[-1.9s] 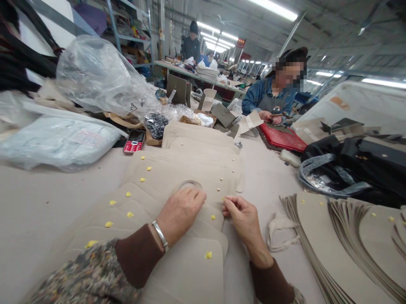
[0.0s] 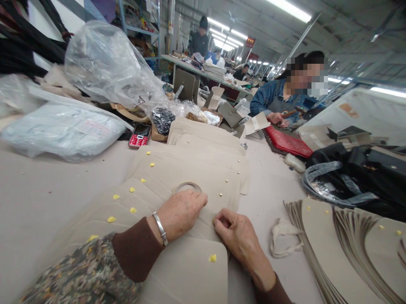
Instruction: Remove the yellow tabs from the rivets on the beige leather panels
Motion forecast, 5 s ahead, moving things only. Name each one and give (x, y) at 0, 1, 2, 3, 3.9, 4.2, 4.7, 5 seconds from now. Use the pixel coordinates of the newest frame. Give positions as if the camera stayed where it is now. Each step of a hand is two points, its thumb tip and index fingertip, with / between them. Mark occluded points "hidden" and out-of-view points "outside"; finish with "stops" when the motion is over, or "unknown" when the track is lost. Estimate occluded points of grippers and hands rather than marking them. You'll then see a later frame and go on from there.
thin tape roll: (187, 195) (198, 202) (191, 197) (196, 198) (202, 205) (207, 205) (194, 194) (192, 193)
yellow tab: hidden hidden (218, 202) hidden hidden hidden (213, 232) (213, 232)
left hand: (197, 206)/(201, 209) (209, 214)/(211, 216) (199, 212)/(204, 214) (207, 206)/(212, 205) (212, 213)/(214, 215) (217, 213)/(216, 221) (202, 204)/(204, 210) (201, 205)/(204, 209)
right hand: (220, 222)/(217, 228) (222, 216)/(216, 220) (221, 202)/(220, 202) (220, 218)/(219, 224) (223, 218)/(217, 219) (227, 205)/(225, 211) (228, 206)/(226, 211) (225, 214)/(223, 220)

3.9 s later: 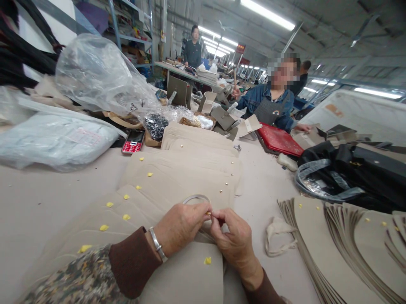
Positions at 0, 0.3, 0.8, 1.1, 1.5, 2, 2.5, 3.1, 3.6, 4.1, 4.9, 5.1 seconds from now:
thin tape roll: (196, 209) (201, 208) (188, 198) (186, 197) (186, 198) (192, 201) (197, 204) (200, 205) (195, 198) (190, 194) stops
yellow tab: hidden (219, 209) (221, 210) (217, 216) (217, 216) (216, 221) (216, 226) (216, 226) (216, 226) (216, 226) (216, 226) hidden
yellow tab: hidden hidden hidden hidden hidden hidden hidden (212, 210) (228, 200) (219, 199) (218, 198) hidden
left hand: (206, 216)/(208, 217) (210, 216)/(209, 224) (196, 208)/(199, 213) (195, 208)/(199, 212) (199, 209)/(199, 212) (198, 210)/(200, 213) (209, 211)/(216, 204) (209, 215)/(214, 211) (208, 209)/(206, 215) (199, 207)/(201, 211) (197, 209)/(202, 213) (201, 205)/(203, 209)
right hand: (217, 220)/(210, 222) (220, 207)/(219, 213) (221, 208)/(220, 213) (219, 216)/(218, 222) (221, 217)/(222, 216) (218, 218)/(216, 222) (219, 214)/(219, 218) (220, 217)/(214, 221) (226, 201)/(225, 205) (222, 199)/(219, 203) (221, 200)/(219, 202) (219, 211)/(217, 216)

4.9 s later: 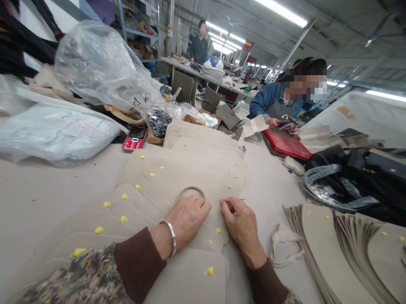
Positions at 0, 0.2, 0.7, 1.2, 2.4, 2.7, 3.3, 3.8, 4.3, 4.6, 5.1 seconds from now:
thin tape roll: (192, 200) (192, 197) (202, 208) (203, 210) (195, 197) (196, 197) (205, 201) (208, 208) (209, 203) (208, 200) (201, 194)
yellow tab: (221, 202) hidden hidden hidden (218, 232) hidden hidden hidden hidden hidden hidden
yellow tab: hidden hidden (215, 210) hidden (225, 213) (226, 212) hidden hidden hidden hidden (226, 231)
left hand: (199, 212)/(204, 217) (203, 209)/(205, 213) (215, 217)/(222, 201) (216, 217)/(214, 224) (203, 208)/(207, 211) (205, 209)/(208, 213) (212, 211)/(223, 207) (218, 220)/(227, 209) (221, 214)/(218, 224) (224, 216)/(223, 225) (211, 209)/(210, 212)
right hand: (225, 203)/(222, 206) (222, 215)/(220, 220) (223, 218)/(219, 212) (222, 220)/(218, 222) (230, 212)/(231, 209) (230, 215)/(228, 218) (228, 225)/(225, 230) (226, 221)/(220, 224) (227, 214)/(225, 219) (228, 208)/(228, 214) (231, 203)/(231, 208)

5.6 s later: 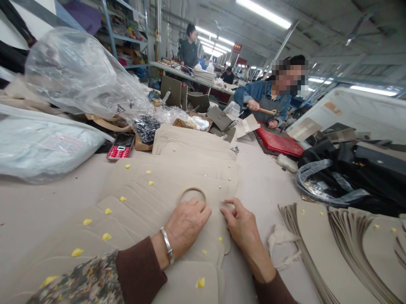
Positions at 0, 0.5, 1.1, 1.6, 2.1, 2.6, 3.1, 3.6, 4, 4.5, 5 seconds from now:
thin tape roll: (192, 200) (191, 202) (198, 205) (198, 207) (195, 200) (186, 199) (186, 200) (186, 201) (184, 202) (186, 202) (196, 208)
yellow tab: (221, 209) hidden hidden hidden (218, 229) hidden hidden hidden hidden hidden hidden
yellow tab: hidden hidden hidden hidden (227, 213) (215, 219) (212, 220) (212, 227) (212, 232) stops
left hand: (203, 217)/(203, 221) (200, 216)/(203, 221) (211, 217)/(220, 201) (210, 219)/(210, 224) (206, 212)/(205, 218) (197, 211)/(199, 214) (195, 212)/(198, 216) (197, 212)/(199, 216) (196, 212)/(197, 217) (198, 212)/(198, 217) (207, 217)/(218, 201)
right hand: (224, 209)/(224, 208) (223, 210)/(220, 214) (223, 216)/(218, 210) (221, 222)/(215, 225) (223, 209)/(225, 216) (219, 219)/(220, 227) (220, 218)/(219, 211) (216, 218)/(213, 221) (222, 219)/(217, 220) (217, 229)/(213, 234) (219, 216)/(213, 211)

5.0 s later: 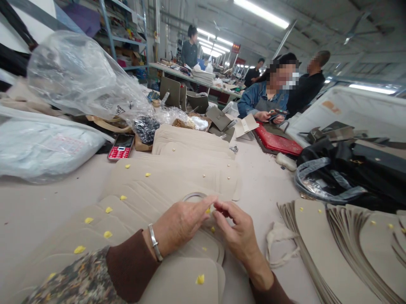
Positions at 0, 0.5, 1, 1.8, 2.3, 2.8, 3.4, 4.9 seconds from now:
thin tape roll: (195, 206) (195, 206) (196, 203) (185, 191) (183, 193) (182, 192) (166, 179) (180, 202)
yellow tab: (208, 210) (211, 211) (214, 207) (217, 203) (217, 203) hidden hidden hidden
left hand: (206, 215)/(216, 198) (208, 216)/(215, 204) (204, 211)/(205, 221) (195, 204)/(197, 208) (192, 204)/(195, 208) (188, 201)/(193, 204) (173, 191)/(179, 193) (191, 214)/(200, 199)
right hand: (218, 214)/(212, 208) (217, 217)/(211, 212) (219, 218)/(212, 220) (218, 202)/(218, 208) (219, 203)/(220, 203) (216, 203)/(213, 208) (214, 210)/(214, 203) (200, 211)/(194, 213)

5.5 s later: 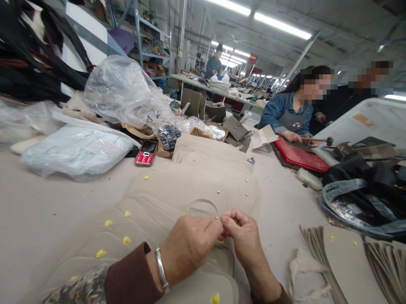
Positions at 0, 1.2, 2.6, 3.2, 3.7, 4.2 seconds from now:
thin tape roll: (202, 215) (187, 206) (198, 209) (190, 206) stops
yellow tab: hidden (216, 218) (215, 230) (215, 230) (215, 230) hidden
left hand: (214, 229)/(214, 238) (198, 219)/(202, 223) (211, 219)/(210, 228) (201, 219)/(204, 223) (203, 219)/(204, 224) (204, 217)/(203, 220)
right hand: (221, 217)/(222, 225) (220, 221)/(218, 224) (218, 217)/(217, 222) (219, 201)/(217, 208) (224, 203)/(221, 206) (219, 213)/(215, 215)

